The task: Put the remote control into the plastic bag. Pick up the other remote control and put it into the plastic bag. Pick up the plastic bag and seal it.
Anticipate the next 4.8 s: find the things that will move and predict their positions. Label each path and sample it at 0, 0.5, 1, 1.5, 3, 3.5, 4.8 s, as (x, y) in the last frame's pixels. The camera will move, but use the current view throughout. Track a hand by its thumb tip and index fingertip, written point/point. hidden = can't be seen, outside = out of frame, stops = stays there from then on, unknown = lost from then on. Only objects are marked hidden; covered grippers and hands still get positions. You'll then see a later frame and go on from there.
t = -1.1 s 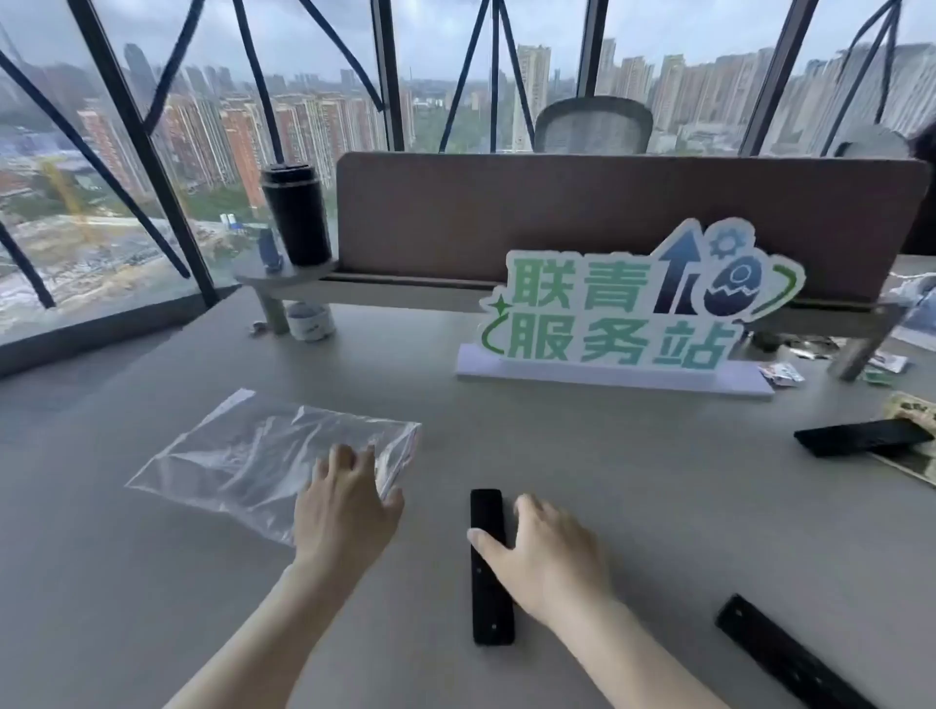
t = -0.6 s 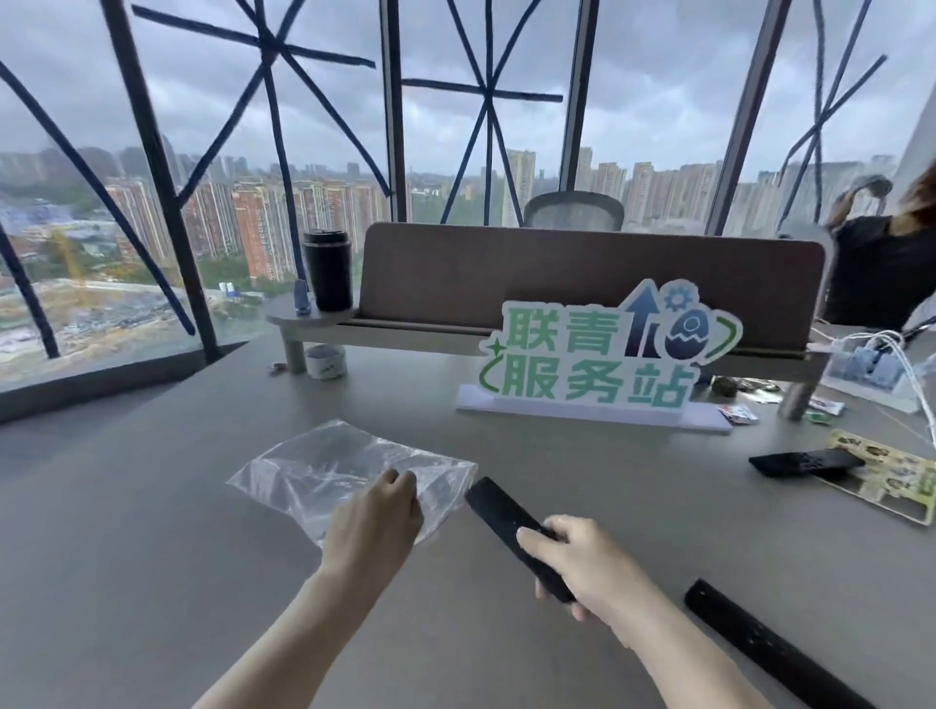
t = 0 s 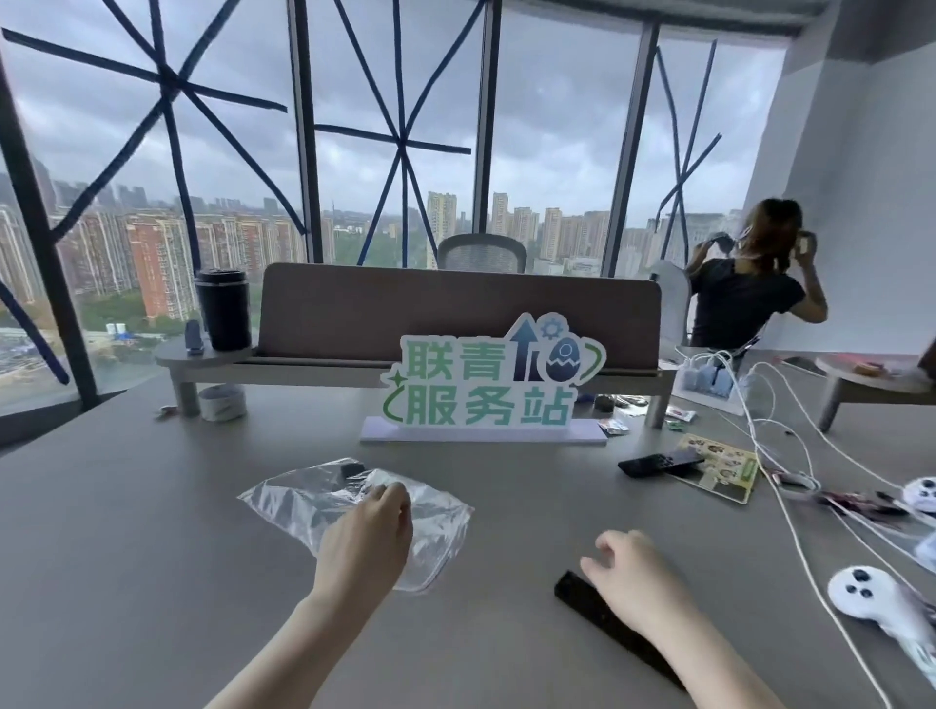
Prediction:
clear plastic zip bag: (358, 519) (388, 528) (388, 536) (412, 521) (392, 542) (383, 548) (521, 521)
black remote control: (355, 485) (355, 485) (355, 485) (355, 485) (355, 485) (375, 518) hidden
black remote control: (620, 629) (628, 617) (428, 521) (428, 521) hidden hidden hidden
black remote control: (660, 463) (660, 463) (660, 463) (660, 463) (660, 463) (401, 554) (493, 576)
left hand: (401, 509)/(400, 517) (454, 494)/(455, 497) (448, 493)/(446, 505) (475, 490)/(478, 498) (414, 509)/(414, 521) (372, 601)/(391, 552) (461, 400)/(463, 415)
right hand: (581, 561)/(592, 560) (619, 625)/(648, 630) (487, 552)/(478, 533) (654, 504)/(641, 465) (493, 556)/(476, 537) (491, 538)/(466, 533) (498, 405)/(496, 372)

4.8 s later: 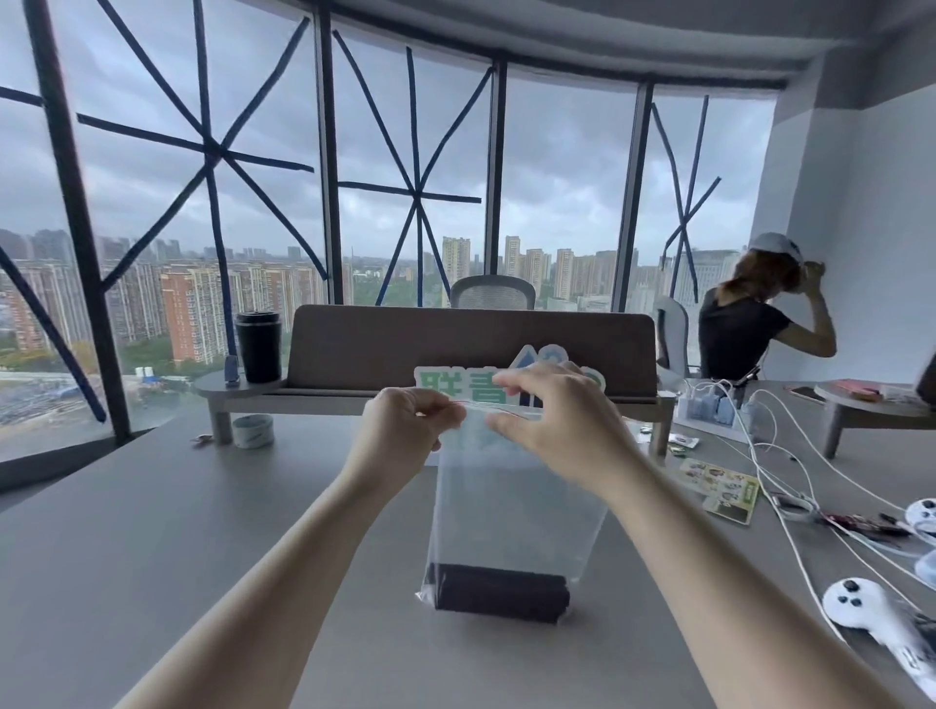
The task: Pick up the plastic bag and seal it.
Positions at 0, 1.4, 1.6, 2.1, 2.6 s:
clear plastic zip bag: (512, 512) (456, 497) (452, 486) (421, 501) (294, 409)
black remote control: (500, 592) (423, 592) (426, 579) (407, 621) (313, 462)
left hand: (462, 411)/(463, 423) (400, 382)/(411, 380) (384, 380)/(396, 375) (342, 369)/(346, 374) (212, 362)/(215, 355)
right hand: (490, 412)/(490, 387) (542, 407)/(542, 422) (549, 407)/(550, 422) (513, 392)/(542, 413) (338, 349)/(345, 363)

